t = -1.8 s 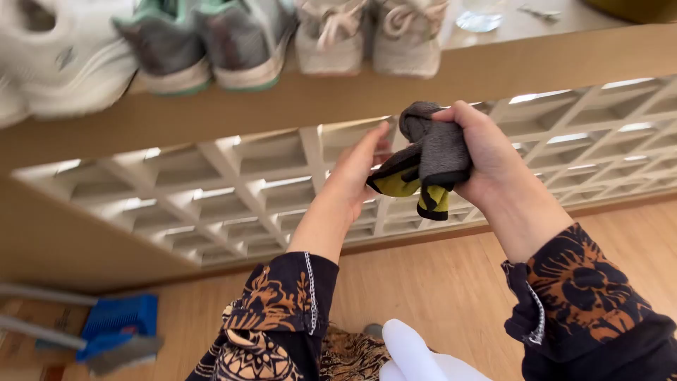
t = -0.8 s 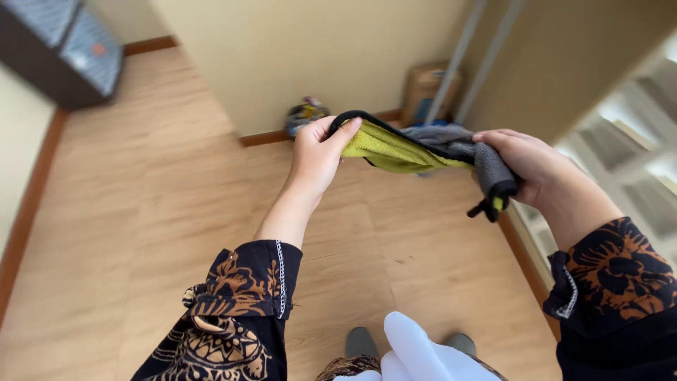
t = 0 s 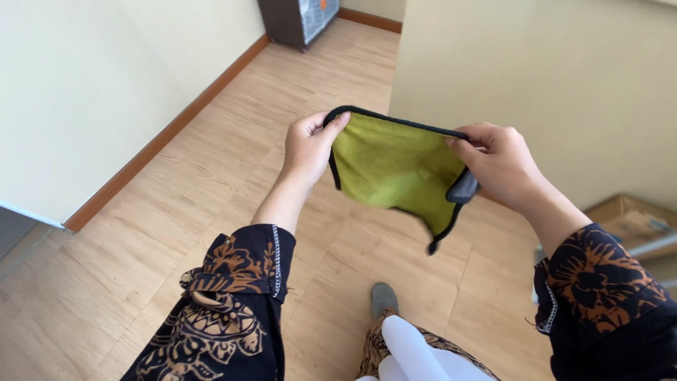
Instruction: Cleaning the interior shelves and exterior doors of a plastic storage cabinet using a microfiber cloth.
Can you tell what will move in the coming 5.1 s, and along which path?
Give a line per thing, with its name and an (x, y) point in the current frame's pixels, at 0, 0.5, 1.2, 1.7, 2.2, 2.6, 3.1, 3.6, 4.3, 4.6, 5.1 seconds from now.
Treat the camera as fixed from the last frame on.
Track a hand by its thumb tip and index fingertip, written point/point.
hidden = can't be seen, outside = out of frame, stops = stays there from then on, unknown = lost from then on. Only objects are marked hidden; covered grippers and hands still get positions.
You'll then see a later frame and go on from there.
gray and green microfiber cloth: (397, 169) (349, 133) (338, 90) (338, 56) (347, 59) (343, 55) (349, 57) (345, 64) (356, 58) (359, 67) (346, 80)
left hand: (345, 113)/(342, 118) (297, 88)/(302, 86) (268, 57)/(270, 61) (327, 17)/(331, 23) (313, 38)/(320, 50) (318, 40)/(324, 48) (330, 55)/(335, 54) (324, 53)/(314, 48) (322, 37)/(326, 43) (342, 52)/(342, 75) (321, 59)/(321, 60)
right hand: (453, 143)/(450, 141) (419, 111)/(417, 108) (391, 33)/(384, 44) (339, 20)/(335, 26) (348, 23)/(340, 27) (364, 7)/(355, 10) (368, 16)/(360, 18) (365, 28)/(355, 32) (372, 16)/(365, 15) (370, 31)/(362, 30) (362, 54)/(355, 56)

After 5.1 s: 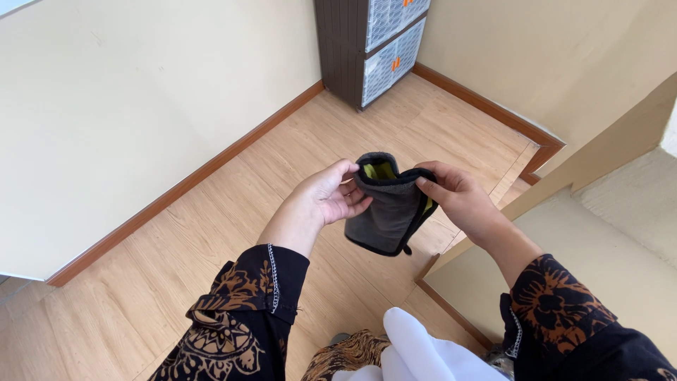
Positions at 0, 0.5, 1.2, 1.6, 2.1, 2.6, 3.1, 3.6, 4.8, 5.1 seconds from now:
gray and green microfiber cloth: (388, 206) (390, 208) (374, 216) (380, 210) (408, 173) (383, 194) (395, 200) (404, 188) (452, 81) (479, 60)
left hand: (360, 168)/(360, 168) (345, 172)/(346, 179) (386, 182)/(381, 182) (352, 177)/(362, 176) (333, 219)/(328, 222) (303, 159)/(307, 166) (352, 139)/(384, 160) (360, 174)/(366, 182) (430, 54)/(435, 56) (459, 32)/(462, 34)
right hand: (419, 181)/(408, 176) (421, 181)/(413, 176) (397, 193)/(400, 165) (369, 171)/(365, 167) (455, 111)/(445, 110) (458, 153)/(455, 156) (389, 175)/(392, 166) (447, 144)/(429, 147) (477, 62)/(464, 68) (501, 51)/(492, 56)

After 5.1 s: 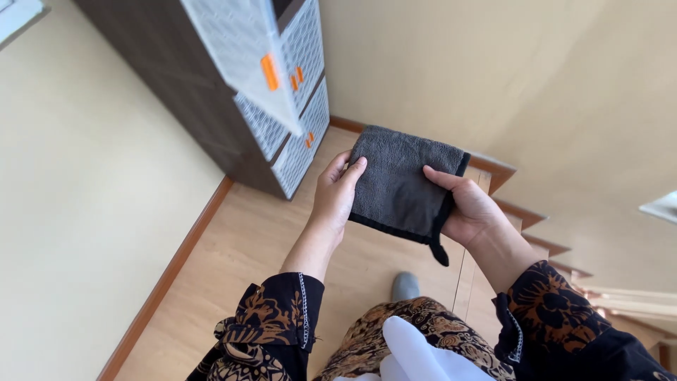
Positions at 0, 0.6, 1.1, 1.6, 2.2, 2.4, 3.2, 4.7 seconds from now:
gray and green microfiber cloth: (405, 184) (364, 45) outside outside outside outside outside outside
left hand: (364, 159)/(369, 152) (324, 33)/(324, 40) outside outside outside outside outside outside
right hand: (430, 168)/(418, 168) (382, 9)/(371, 18) outside outside outside outside outside outside

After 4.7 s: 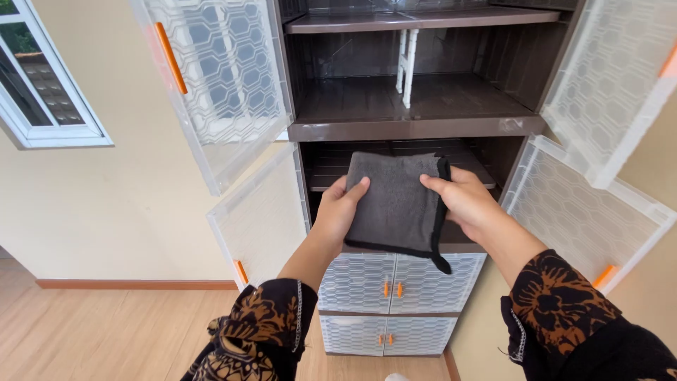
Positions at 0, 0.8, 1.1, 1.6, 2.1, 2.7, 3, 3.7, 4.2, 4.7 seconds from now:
gray and green microfiber cloth: (396, 204) (359, 124) (349, 129) (352, 122) (354, 126) (364, 131) (356, 114) (350, 124) (334, 141) (326, 109)
left hand: (365, 181)/(371, 179) (335, 110)/(328, 100) (345, 128)/(343, 122) (350, 123)/(347, 116) (351, 129)/(348, 120) (360, 131)/(358, 123) (352, 115)/(350, 108) (349, 128)/(344, 120) (333, 137)/(326, 134) (328, 111)/(316, 101)
right hand: (424, 177)/(417, 177) (381, 102)/(382, 92) (353, 130)/(359, 123) (357, 125)/(364, 120) (360, 131)/(367, 124) (366, 133)/(376, 127) (357, 118)/(366, 112) (358, 129)/(364, 121) (342, 140)/(341, 133) (332, 114)/(330, 106)

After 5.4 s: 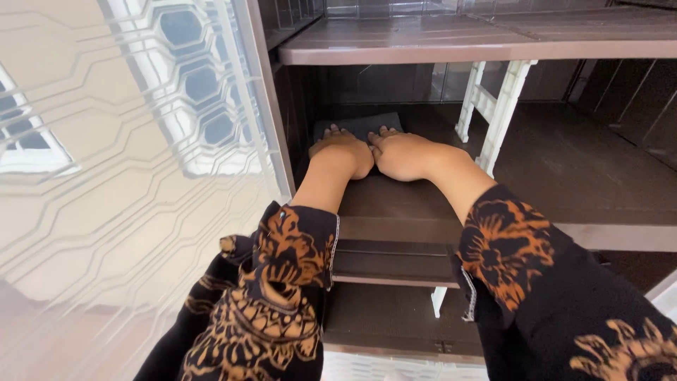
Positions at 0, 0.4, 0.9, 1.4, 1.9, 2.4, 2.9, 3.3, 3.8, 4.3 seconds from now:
gray and green microfiber cloth: (360, 138) (366, 172) (439, 209) (397, 199) (398, 194) (549, 223) (669, 233) (584, 195) (503, 142) (490, 127)
left hand: (362, 149)/(341, 127) (370, 178)/(344, 155) (449, 231)/(431, 195) (395, 198)/(365, 173) (397, 196)/(381, 181) (555, 233)/(542, 200) outside/(643, 198) (592, 192)/(557, 161) (513, 144)/(487, 124) (493, 136)/(475, 112)
right hand: (375, 149)/(372, 134) (386, 184)/(385, 163) (483, 224)/(471, 197) (422, 217)/(416, 186) (437, 246)/(420, 182) (621, 275)/(587, 213) outside (647, 191)/(615, 176) (534, 145)/(519, 134) (510, 134)/(500, 119)

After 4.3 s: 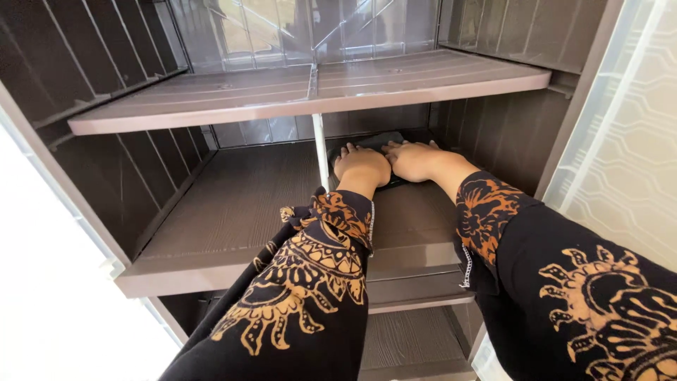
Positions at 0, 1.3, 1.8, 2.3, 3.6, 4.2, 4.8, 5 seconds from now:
gray and green microfiber cloth: (372, 156) (368, 189) (366, 150) (365, 151) (399, 170) (399, 157) (418, 242) (413, 224)
left hand: (375, 164)/(359, 143) (375, 181)/(362, 179) (365, 154)/(349, 139) (364, 151)/(348, 140) (396, 176)/(384, 161) (396, 162)/(384, 148) (410, 249)/(390, 220) (408, 229)/(389, 205)
right hand: (387, 160)/(382, 147) (386, 189)/(389, 178) (375, 152)/(376, 143) (377, 154)/(380, 148) (408, 174)/(420, 160) (408, 160)/(419, 148) (435, 256)/(450, 226) (427, 231)/(442, 211)

